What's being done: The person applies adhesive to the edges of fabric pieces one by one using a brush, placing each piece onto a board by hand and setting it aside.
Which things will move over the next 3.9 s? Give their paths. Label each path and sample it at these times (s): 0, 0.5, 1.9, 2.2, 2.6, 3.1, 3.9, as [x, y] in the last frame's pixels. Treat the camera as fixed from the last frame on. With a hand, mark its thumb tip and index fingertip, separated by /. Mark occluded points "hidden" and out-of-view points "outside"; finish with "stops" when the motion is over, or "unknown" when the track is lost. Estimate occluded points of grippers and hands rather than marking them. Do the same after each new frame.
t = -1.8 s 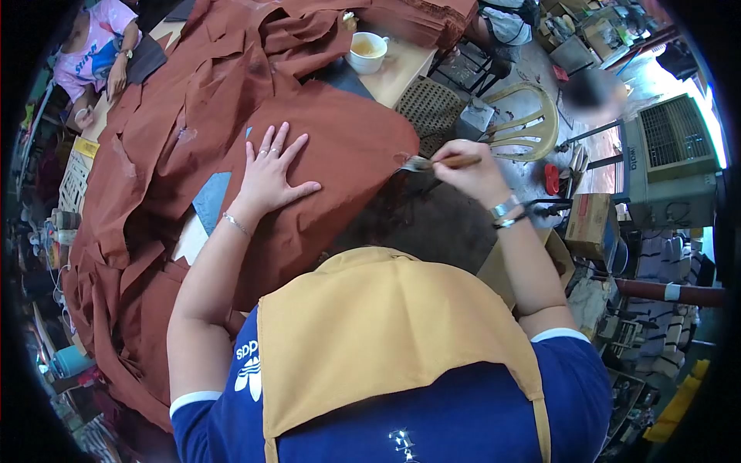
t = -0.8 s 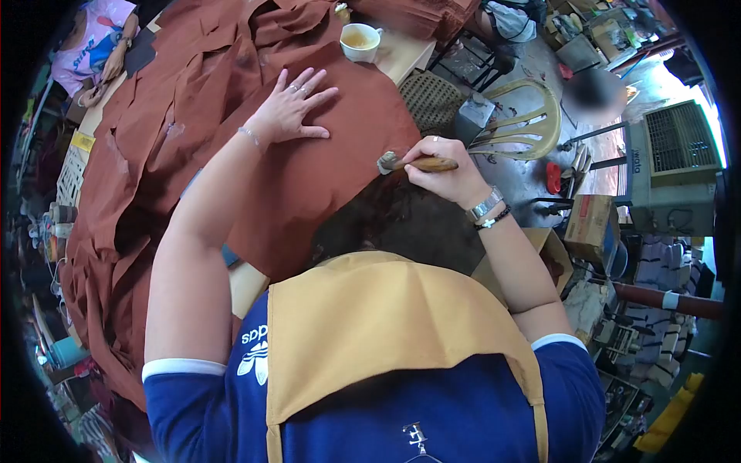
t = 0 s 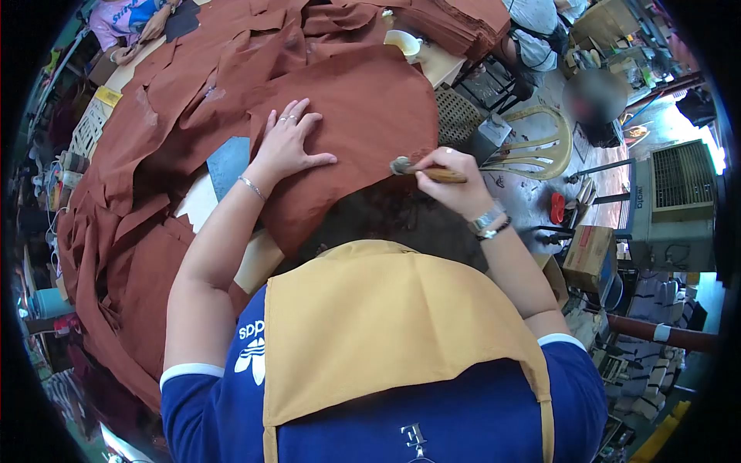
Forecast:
wooden-handled glue brush: [430, 171] [437, 178] [371, 189] [361, 189] [351, 191] [427, 97] [291, 139]
rust-brown fabric panel: [342, 137] [336, 137] [338, 142] [342, 140] [338, 140] [344, 134] [275, 406]
left hand: [329, 161]/[319, 111] [329, 164]/[308, 116] [334, 158]/[323, 108] [339, 154]/[335, 104] [316, 144]/[281, 101] [282, 133]/[270, 136] outside
right hand: [424, 176]/[426, 169] [427, 180]/[429, 173] [362, 194]/[361, 186] [355, 197]/[350, 188] [348, 201]/[345, 194] [444, 95]/[430, 91] [297, 132]/[282, 132]

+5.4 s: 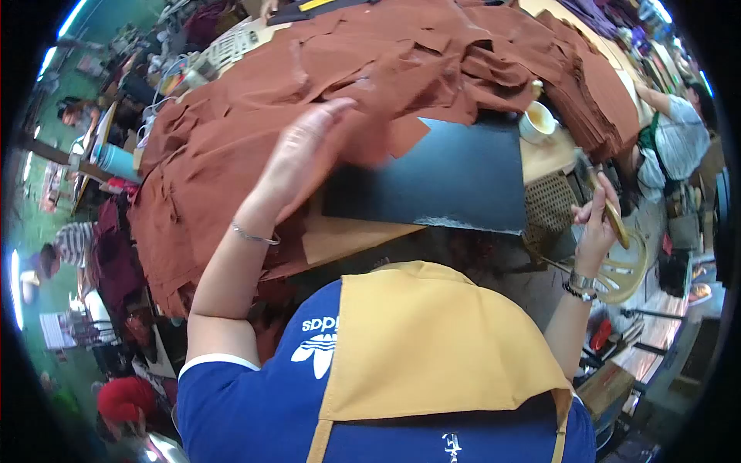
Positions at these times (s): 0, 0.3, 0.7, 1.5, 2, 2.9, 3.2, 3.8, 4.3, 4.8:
wooden-handled glue brush: [602, 199] [540, 195] [508, 207] [563, 112] [569, 137] [546, 267] [539, 254] [521, 245] [541, 264] [533, 259]
rust-brown fabric panel: [342, 145] [397, 190] [417, 196] [450, 180] [450, 180] [450, 180] [450, 180] [457, 183] [462, 185] [459, 176]
left hand: [323, 114]/[347, 107] [374, 176]/[374, 145] [408, 189]/[403, 147] unknown
right hand: [594, 191]/[593, 180] [507, 197]/[527, 189] [490, 218]/[497, 215] [550, 113]/[558, 111] [561, 138]/[565, 132] [541, 265]/[545, 262] [532, 255]/[535, 251] [518, 247]/[522, 243] [532, 261]/[537, 257] [523, 255]/[529, 252]

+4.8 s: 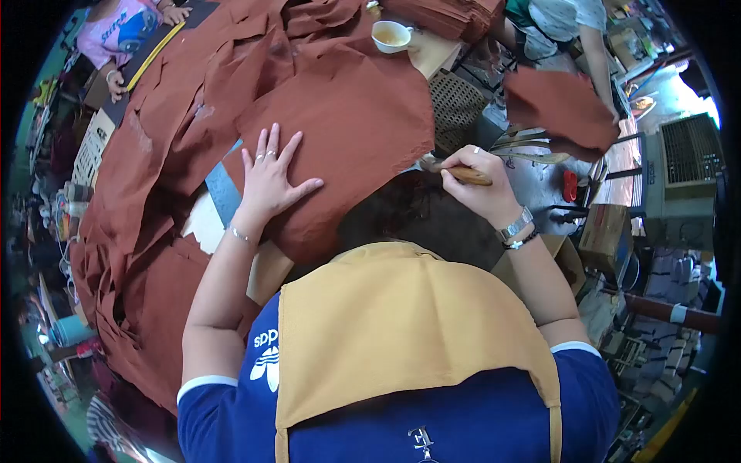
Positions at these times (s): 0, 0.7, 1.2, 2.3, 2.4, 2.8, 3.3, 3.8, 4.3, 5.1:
wooden-handled glue brush: [455, 171] [425, 185] [356, 203] [338, 206] [352, 203] [529, 156] [553, 182] [553, 174] [544, 158] [486, 120]
rust-brown fabric panel: [333, 139] [325, 145] hidden [341, 140] [337, 120] [349, 118] [333, 29] outside outside outside
left hand: [319, 184]/[296, 135] [320, 168]/[294, 122] unknown
right hand: [442, 174]/[446, 168] [413, 190]/[415, 183] [352, 211]/[353, 202] [338, 216]/[334, 208] [354, 215]/[352, 208] [522, 154]/[523, 151] [548, 179]/[548, 179] [546, 170]/[547, 169] [538, 154]/[538, 152] [478, 122]/[477, 117]

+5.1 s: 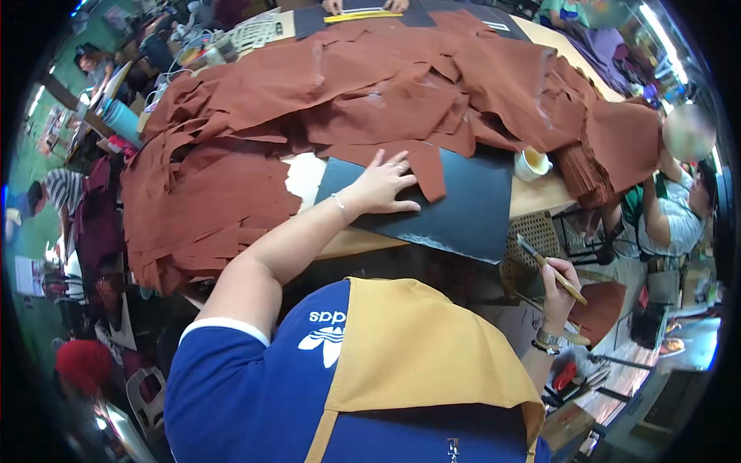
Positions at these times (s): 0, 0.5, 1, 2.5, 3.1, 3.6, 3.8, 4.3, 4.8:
wooden-handled glue brush: [552, 270] [558, 287] [488, 216] [527, 237] [522, 232] [544, 241] [529, 233] [458, 176] [535, 221]
narrow rust-brown fabric strip: [394, 160] [396, 167] [400, 187] hidden hidden hidden hidden hidden hidden
rust-brown fabric panel: hidden hidden hidden [196, 225] [171, 205] [360, 198] [370, 200] [382, 215] [457, 249]
left hand: [415, 211]/[418, 176] [418, 239]/[412, 195] [417, 240]/[422, 194] [180, 187]/[148, 184] [140, 157]/[139, 166] [420, 254]/[419, 248] [400, 226]/[404, 204] [385, 177]/[378, 172] [423, 224]/[429, 213]
right hand: [547, 267]/[548, 263] [554, 284]/[557, 279] [462, 230]/[475, 216] [503, 243]/[512, 239] [496, 241]/[506, 235] [517, 245]/[531, 239] [503, 240]/[515, 232] [441, 201]/[447, 189] [515, 240]/[524, 232]

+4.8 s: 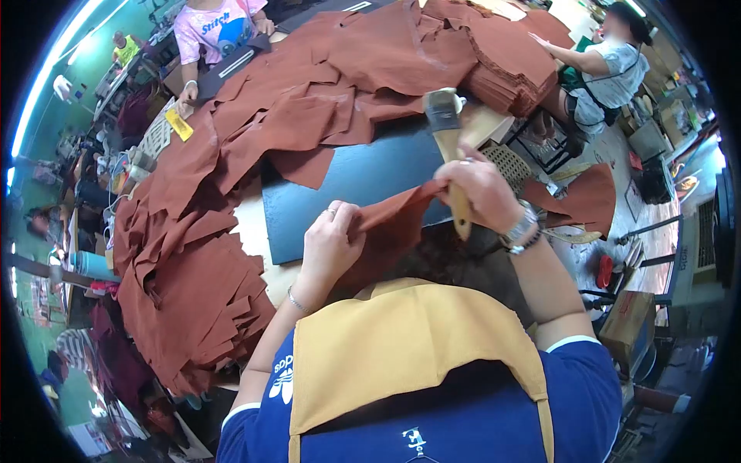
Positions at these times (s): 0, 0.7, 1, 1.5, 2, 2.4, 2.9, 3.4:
wooden-handled glue brush: [452, 162] [585, 209] [516, 160] [475, 99] [455, 92] [480, 119] [497, 213] [473, 216]
rust-brown fabric panel: [388, 231] [465, 238] [407, 216] [371, 207] [372, 199] stops
left hand: [358, 224]/[355, 212] [372, 250]/[369, 240] [314, 209]/[313, 196] [367, 225]/[356, 183] [364, 233]/[345, 194] [367, 237]/[346, 198] [384, 219]/[378, 173] [391, 220]/[383, 170]
right hand: [445, 191]/[444, 179] [545, 222]/[570, 218] [487, 176]/[505, 171] [469, 103]/[470, 96] [450, 97]/[457, 97] [473, 123]/[474, 117] [489, 216]/[492, 207] [466, 221]/[468, 214]

